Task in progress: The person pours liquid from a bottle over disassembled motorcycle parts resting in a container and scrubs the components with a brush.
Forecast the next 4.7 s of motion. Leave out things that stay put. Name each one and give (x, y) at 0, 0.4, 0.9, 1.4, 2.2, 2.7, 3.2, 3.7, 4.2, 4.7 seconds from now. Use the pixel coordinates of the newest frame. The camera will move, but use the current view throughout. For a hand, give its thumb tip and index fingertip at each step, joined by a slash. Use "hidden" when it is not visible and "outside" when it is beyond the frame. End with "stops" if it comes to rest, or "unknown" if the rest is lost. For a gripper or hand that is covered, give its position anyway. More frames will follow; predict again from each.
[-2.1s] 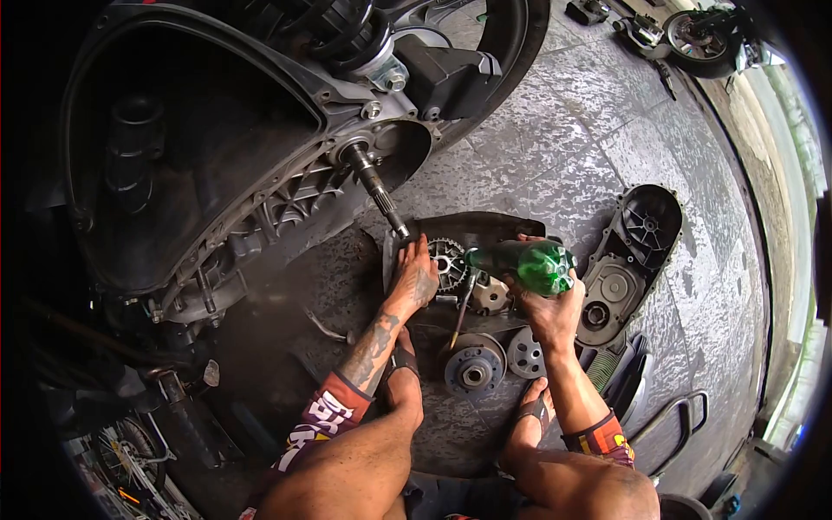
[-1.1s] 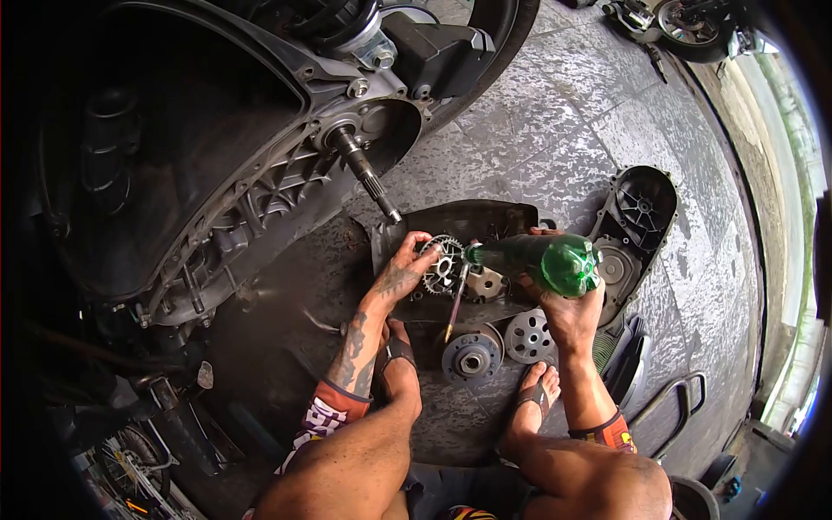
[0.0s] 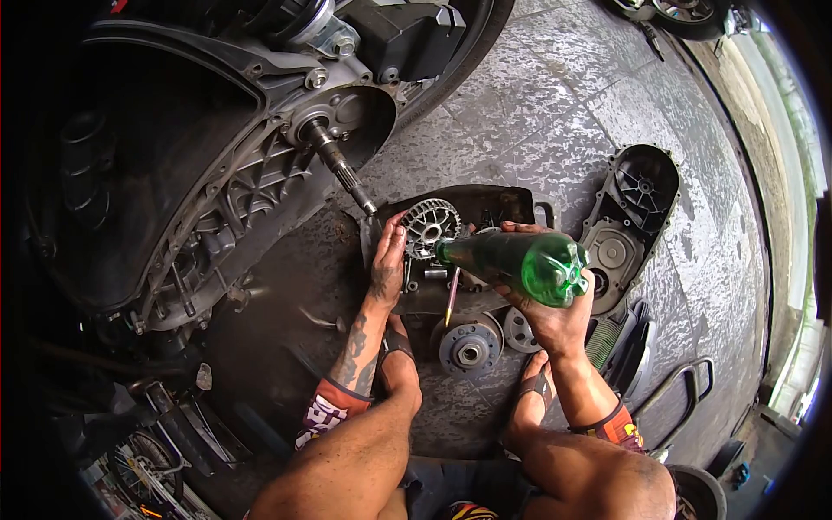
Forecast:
green plastic bottle: (523, 263) (521, 264) (540, 260) (555, 257) (551, 255) (548, 259) (548, 259) (562, 262) stops
finned silver variator pulley: (430, 230) (427, 228) (424, 235) (425, 247) (423, 252) (423, 251) (430, 241) (435, 238) (444, 240) (447, 247)
left hand: (397, 225)/(410, 210) (396, 224)/(408, 207) (442, 246)/(420, 213) (416, 216)/(424, 230) (422, 209)/(413, 242) (423, 210)/(415, 235) (419, 225)/(425, 214) (445, 259)/(434, 208) (446, 274)/(443, 218) (444, 254)/(445, 224)
right hand: (491, 285)/(514, 238) (493, 285)/(517, 237) (507, 284)/(535, 232) (515, 277)/(544, 226) (516, 276)/(545, 225) (515, 278)/(543, 230) (515, 280)/(544, 230) (524, 287)/(558, 228) (527, 289)/(553, 238) (530, 291)/(562, 235)

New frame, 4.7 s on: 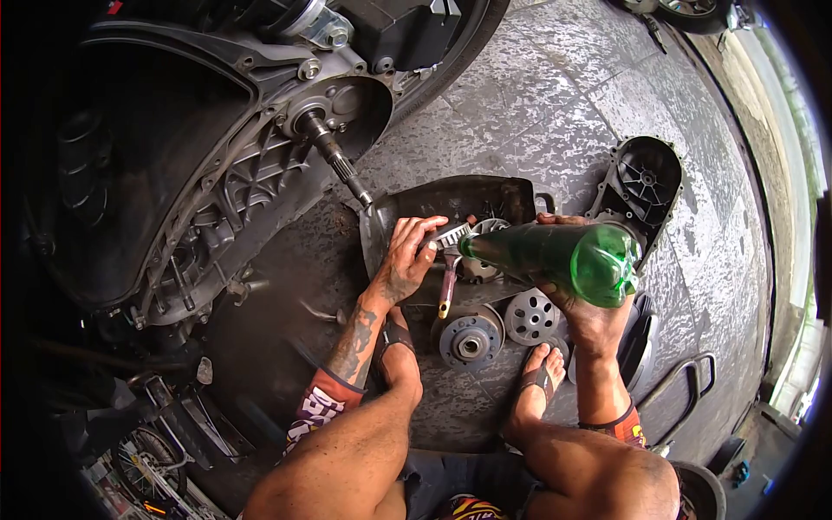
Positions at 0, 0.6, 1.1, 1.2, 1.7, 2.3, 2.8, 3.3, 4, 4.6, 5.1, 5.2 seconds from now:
green plastic bottle: (564, 257) (563, 251) (570, 246) (570, 245) (567, 242) (572, 242) (573, 242) (577, 237) (564, 246) (561, 254) (550, 263) (552, 262)
finned silver variator pulley: (446, 238) (435, 239) (429, 238) (429, 239) (428, 240) (425, 235) (431, 235) (426, 228) stops
left hand: (443, 245)/(444, 216) (436, 248)/(439, 220) (419, 251)/(428, 223) (421, 252)/(427, 225) (438, 248)/(430, 221) (400, 238)/(421, 211) (411, 249)/(427, 212) (396, 237)/(414, 204) (400, 232)/(416, 203) (400, 231)/(414, 202) (395, 224)/(411, 207) (396, 224)/(411, 208)
right hand: (529, 283)/(562, 225) (526, 277)/(559, 218) (542, 268)/(576, 213) (541, 268)/(577, 211) (540, 260)/(570, 213) (549, 257)/(581, 211) (549, 260)/(586, 209) (553, 248)/(584, 208) (536, 263)/(566, 215) (527, 277)/(561, 220) (517, 291)/(546, 231) (516, 290)/(545, 229)

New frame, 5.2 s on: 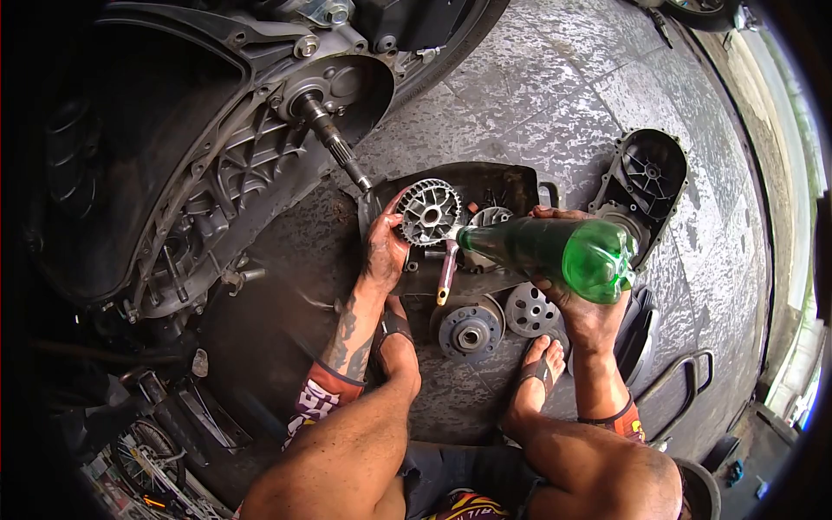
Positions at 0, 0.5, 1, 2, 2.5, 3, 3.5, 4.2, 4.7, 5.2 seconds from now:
green plastic bottle: (559, 253) (572, 254) (578, 254) (570, 253) (584, 252) (598, 258) (578, 260) (593, 246) (588, 244) (573, 249)
left hand: (396, 211)/(411, 195) (398, 204)/(415, 204) (400, 200)/(422, 207) (416, 204)/(419, 201) (426, 212)/(419, 196) (440, 237)/(431, 192) (398, 195)/(413, 207) (434, 221)/(424, 195) (440, 230)/(430, 202) (440, 227)/(428, 201)
right hand: (521, 282)/(553, 219) (535, 287)/(580, 212) (539, 289)/(590, 215) (532, 278)/(575, 211) (551, 286)/(595, 216) (559, 291)/(614, 216) (535, 301)/(581, 217) (563, 272)/(600, 215) (553, 264)/(587, 217) (542, 271)/(568, 225)

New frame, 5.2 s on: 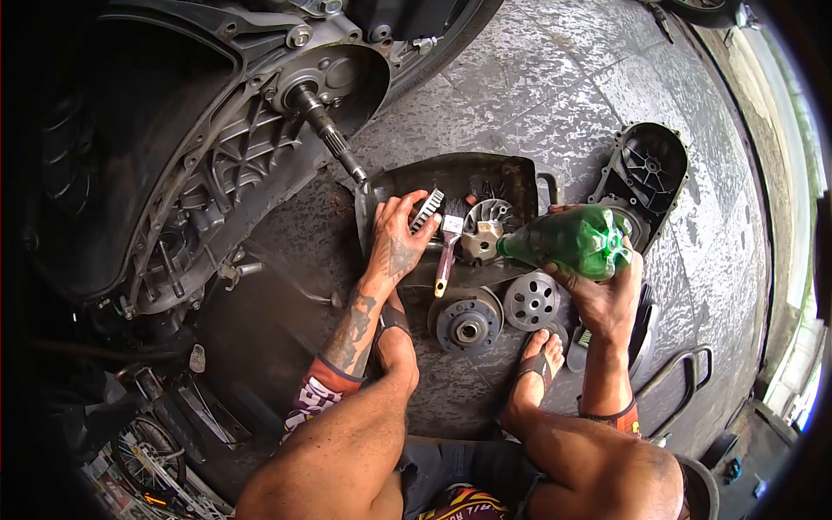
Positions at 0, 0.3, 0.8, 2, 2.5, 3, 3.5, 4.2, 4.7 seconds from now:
green plastic bottle: (572, 242) (588, 233) (603, 232) (637, 261) (636, 257) (654, 255) (637, 249) (655, 265) (656, 266)
finned silver variator pulley: (425, 211) (428, 214) (447, 227) stops
perforated metal clutch bell: (532, 302) (532, 302) (532, 302) (532, 302) (542, 307) (522, 291) (480, 193) (493, 192) (491, 204)
left hand: (438, 219)/(425, 194) (439, 223)/(423, 191) (455, 248)/(437, 197) (524, 326)/(535, 303) (525, 339)/(542, 303) (497, 325)/(504, 272) (477, 186)/(453, 172) (505, 183)/(465, 180) (487, 233)/(475, 184)
right hand: (541, 264)/(567, 217) (558, 253)/(587, 209) (570, 248)/(603, 207) (606, 278)/(642, 231) (609, 274)/(639, 231) (631, 274)/(662, 228) (611, 268)/(640, 221) (626, 294)/(669, 235) (628, 295)/(670, 236)

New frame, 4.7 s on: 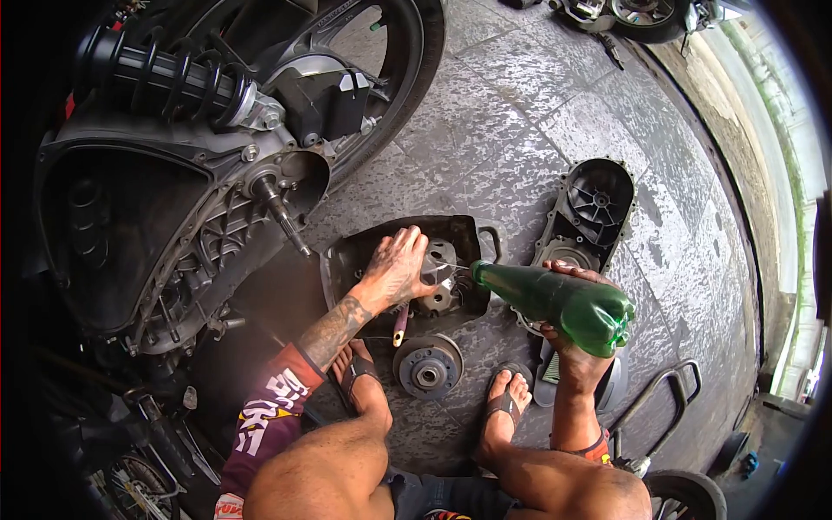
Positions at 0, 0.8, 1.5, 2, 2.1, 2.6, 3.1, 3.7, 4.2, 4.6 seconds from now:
green plastic bottle: (563, 303) (525, 329) (494, 323) (490, 332) (478, 334) (459, 334) (464, 333) (452, 340) (461, 332) (472, 323)
finned silver variator pulley: (398, 290) (398, 290) (372, 277) (365, 274) (364, 272) (363, 273) (361, 276) (368, 280) (386, 281) (382, 281)
left hand: (436, 287)/(422, 244) (413, 301)/(389, 241) (390, 293)/(384, 254) (343, 259)/(372, 237) (344, 253)/(371, 234) (335, 249)/(369, 238) (341, 245)/(366, 242) (350, 253)/(374, 253) (362, 255)/(378, 260) (350, 256)/(374, 255)
right hand: (533, 332)/(580, 272) (491, 353)/(531, 294) (460, 348)/(497, 289) (463, 368)/(505, 294) (455, 374)/(487, 303) (431, 379)/(465, 297) (429, 367)/(467, 294) (423, 373)/(453, 300) (429, 374)/(468, 293) (443, 363)/(491, 285)

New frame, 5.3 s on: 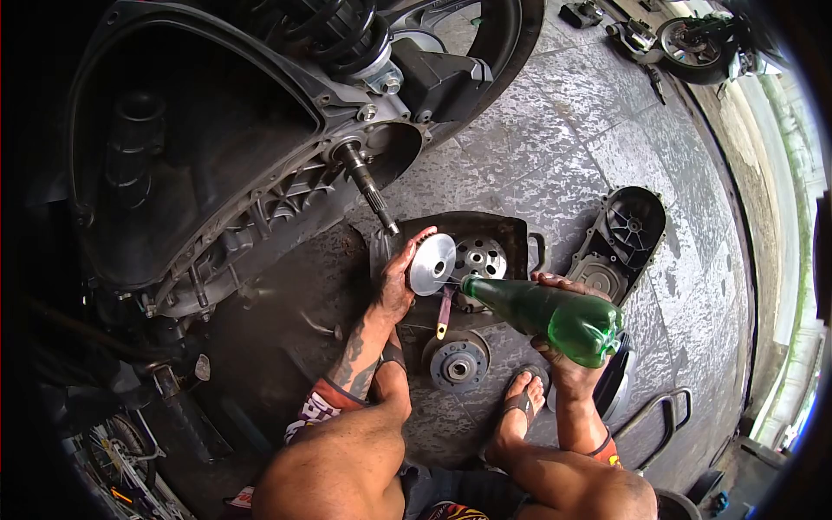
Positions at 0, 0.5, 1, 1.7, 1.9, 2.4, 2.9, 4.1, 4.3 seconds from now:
finned silver variator pulley: (433, 264) (429, 266) (430, 271) (436, 277) (437, 273) (429, 270) (419, 274) (419, 284) (424, 284)
left hand: (411, 239)/(437, 230) (425, 248)/(432, 229) (403, 244)/(441, 239) (432, 261)/(442, 247) (451, 287)/(445, 248) (432, 287)/(429, 232) (434, 282)/(425, 255) (427, 291)/(417, 266) (426, 296)/(421, 278)

